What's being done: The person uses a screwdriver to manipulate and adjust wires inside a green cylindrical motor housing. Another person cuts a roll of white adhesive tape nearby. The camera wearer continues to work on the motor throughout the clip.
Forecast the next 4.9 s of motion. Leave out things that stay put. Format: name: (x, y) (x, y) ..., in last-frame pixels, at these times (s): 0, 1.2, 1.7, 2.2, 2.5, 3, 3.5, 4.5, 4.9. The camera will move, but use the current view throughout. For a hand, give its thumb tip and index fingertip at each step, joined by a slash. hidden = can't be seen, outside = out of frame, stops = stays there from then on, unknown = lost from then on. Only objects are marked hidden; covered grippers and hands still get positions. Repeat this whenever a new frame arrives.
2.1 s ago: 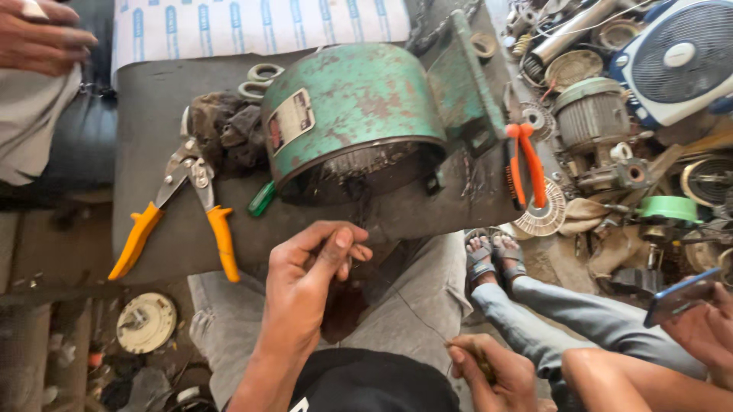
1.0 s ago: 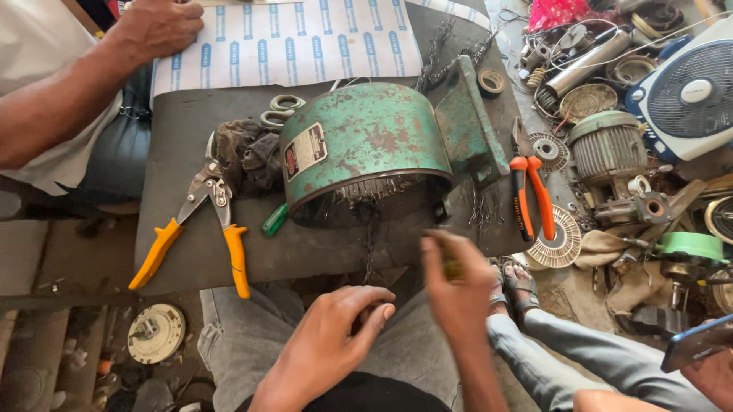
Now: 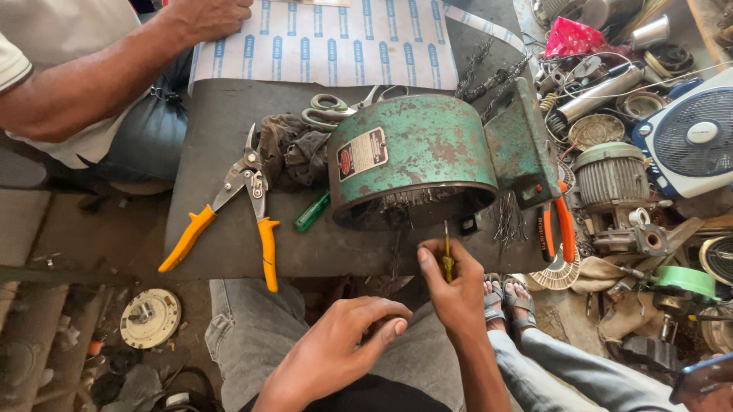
small yellow screwdriver: (448, 257) (485, 410) (580, 394) (554, 236) (525, 280) (429, 287) (444, 311) outside outside
bunch of dark winding wires: (396, 246) (396, 246) (396, 246) (396, 246) (398, 236) (400, 221) (409, 244) stops
thin dark wire strand: hidden hidden hidden hidden hidden (411, 260) (412, 299) (419, 343) (433, 351)
left hand: (403, 324)/(406, 312) (439, 224)/(444, 243) (393, 212)/(397, 219) (408, 264)/(403, 245) (417, 243)/(396, 210) (412, 241)/(418, 241) (414, 272)/(415, 271) (417, 298)/(432, 305) (395, 301)/(405, 297)
right hand: (422, 254)/(423, 251) (459, 402)/(457, 389) (548, 373)/(544, 359) (539, 223)/(543, 220) (506, 259)/(510, 249) (401, 278)/(411, 268) (416, 307)/(414, 299) (434, 404)/(438, 401) (475, 409)/(477, 398)

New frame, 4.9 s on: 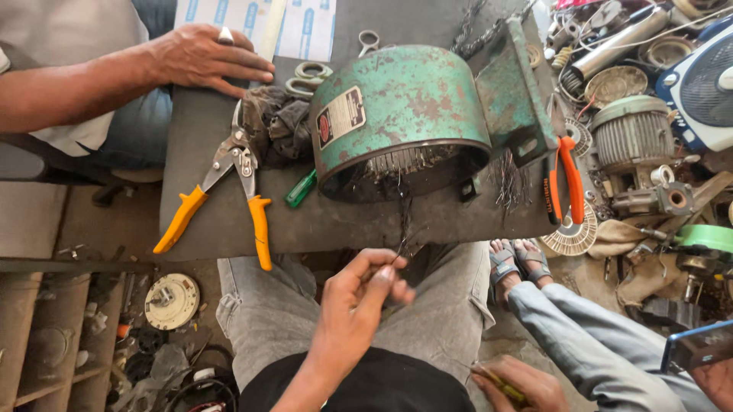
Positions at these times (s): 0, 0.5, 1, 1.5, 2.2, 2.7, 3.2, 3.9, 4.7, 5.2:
small yellow screwdriver: (504, 387) (470, 352) (399, 350) (474, 294) (601, 320) (652, 305) (699, 142) (632, 131) (485, 249) (467, 279)
thin dark wire strand: (433, 324) (397, 313) (351, 299) (404, 288) (493, 321) (506, 305) hidden hidden hidden hidden
thin dark wire strand: hidden hidden hidden hidden hidden hidden hidden hidden (426, 254) (427, 281)
left hand: (385, 276)/(397, 271) (344, 285)/(356, 285) (338, 280)/(357, 286) (376, 311)/(383, 309) (421, 342)/(444, 314) (416, 333)/(419, 324) (440, 346)/(431, 336) (403, 258)/(405, 240) (433, 278)/(420, 300) (396, 264)/(406, 280)
right hand: (482, 379)/(484, 368) (437, 330)/(441, 326) (368, 330)/(375, 326) (431, 272)/(428, 266) (555, 298)/(555, 290) (609, 276)/(606, 280) (649, 143)/(646, 138) (585, 107)/(596, 87) (452, 231)/(450, 219) (432, 264)/(429, 255)

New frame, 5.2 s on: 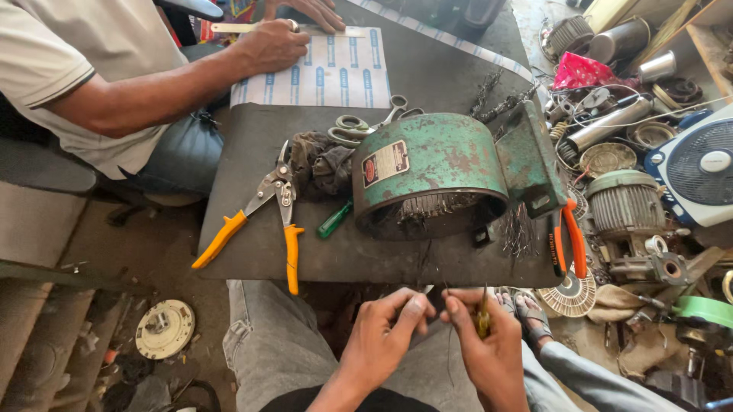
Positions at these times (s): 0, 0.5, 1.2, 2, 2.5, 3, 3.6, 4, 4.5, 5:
small yellow screwdriver: (482, 316) (483, 335) (519, 397) (576, 213) (451, 236) (448, 254) (454, 261) (452, 258) (455, 258) (505, 246)
bunch of dark winding wires: (426, 256) (426, 241) (428, 224) (422, 234) (421, 226) (421, 235) (421, 230) (424, 239) (421, 225) (420, 224)
thin dark wire strand: (447, 315) (446, 296) (447, 360) hidden hidden hidden hidden hidden hidden hidden
left hand: (422, 296)/(428, 312) (424, 250)/(437, 260) (444, 218)/(435, 235) (434, 241)/(430, 234) (423, 241)/(428, 230) (426, 242)/(420, 223) (421, 240)/(416, 223) (427, 231)/(420, 232) (421, 220)/(418, 222) (428, 224)/(419, 225)
right hand: (450, 301)/(447, 292) (452, 321)/(447, 318) (489, 374)/(475, 372) (564, 196)/(565, 194) (441, 234)/(445, 220) (429, 249)/(432, 242) (434, 265)/(434, 262) (432, 264)/(431, 261) (435, 268)/(431, 267) (486, 384)/(485, 377)

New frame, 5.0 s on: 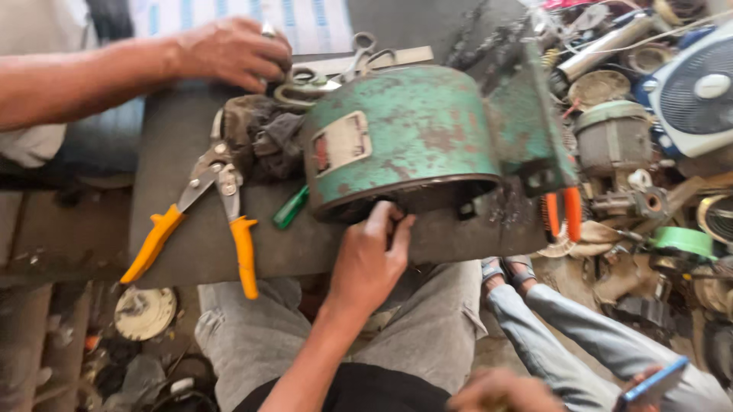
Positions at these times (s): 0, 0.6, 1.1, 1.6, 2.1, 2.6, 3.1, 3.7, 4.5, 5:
small yellow screwdriver: (499, 238) (564, 216) (439, 273) (430, 261) (426, 306) (487, 271) (549, 236) (441, 296) (443, 281) (429, 248)
bunch of dark winding wires: (401, 211) (402, 231) (403, 247) (403, 248) (407, 247) (395, 269) (403, 267) (408, 258) (404, 258) (410, 260)
left hand: (410, 218)/(399, 220) (419, 226)/(407, 235) (416, 226)/(405, 252) (414, 224)/(402, 240) (410, 224)/(398, 236) (393, 226)/(401, 250) (403, 231)/(407, 238) (404, 244)/(407, 240) (413, 283)/(411, 284) (406, 281)/(410, 285)
right hand: (477, 384)/(476, 376) (549, 203)/(554, 200) (421, 262)/(422, 250) (413, 270)/(404, 266) (413, 303)/(411, 300) (425, 377)/(427, 377) (538, 230)/(542, 224) (422, 287)/(429, 276) (422, 284)/(421, 281) (414, 253)/(410, 258)

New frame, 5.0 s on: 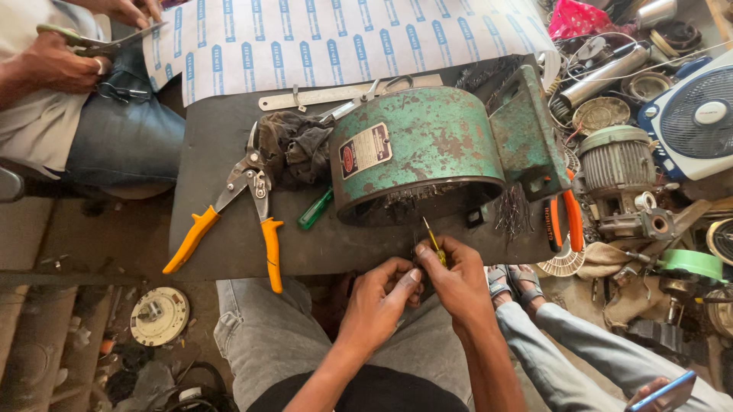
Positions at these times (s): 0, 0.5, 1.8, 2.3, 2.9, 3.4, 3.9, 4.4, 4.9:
small yellow screwdriver: (435, 245) (456, 228) (549, 235) (697, 361) (485, 358) (495, 390) (565, 244) (439, 257) (429, 245)
bunch of dark winding wires: (418, 254) (421, 272) (409, 224) (409, 222) hidden hidden hidden (411, 227) (399, 226)
thin dark wire strand: hidden hidden (477, 215) (459, 269) (438, 332) hidden hidden hidden hidden
left hand: (415, 272)/(419, 277) (412, 274)/(413, 279) (409, 215)/(412, 215) (422, 244)/(407, 221) (399, 240)/(416, 280) (431, 203)/(446, 239) (406, 227)/(406, 244) (402, 252)/(398, 228) (393, 243)/(391, 232)
right hand: (421, 249)/(418, 255) (444, 239)/(438, 249) (513, 249)/(496, 253) (675, 338)/(674, 328) (447, 344)/(444, 340) (476, 384)/(468, 376) (555, 234)/(559, 228) (426, 247)/(421, 241) (409, 247)/(404, 246)

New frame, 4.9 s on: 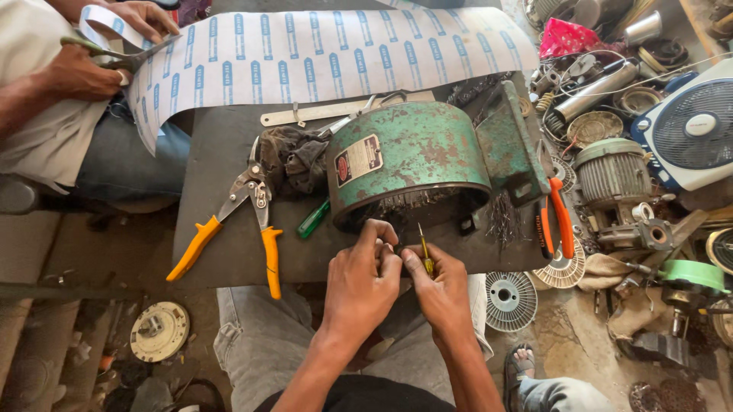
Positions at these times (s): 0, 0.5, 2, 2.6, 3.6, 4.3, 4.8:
small yellow screwdriver: (426, 253) (439, 251) (458, 315) (464, 348) (538, 411) (571, 238) (423, 239)
thin dark wire strand: hidden (396, 240) (413, 285) (430, 316) hidden hidden hidden
left hand: (390, 251)/(388, 240) (384, 257)/(378, 252) (380, 274)/(384, 253) (423, 246)/(429, 263) (424, 239)/(438, 248) (423, 258)/(418, 234) (401, 230)/(401, 227)
right hand: (406, 255)/(402, 254) (422, 247)/(427, 247) (427, 304)/(427, 299) (435, 345)/(430, 343) (516, 400)/(508, 384) (551, 227)/(562, 215) (408, 238)/(412, 234)

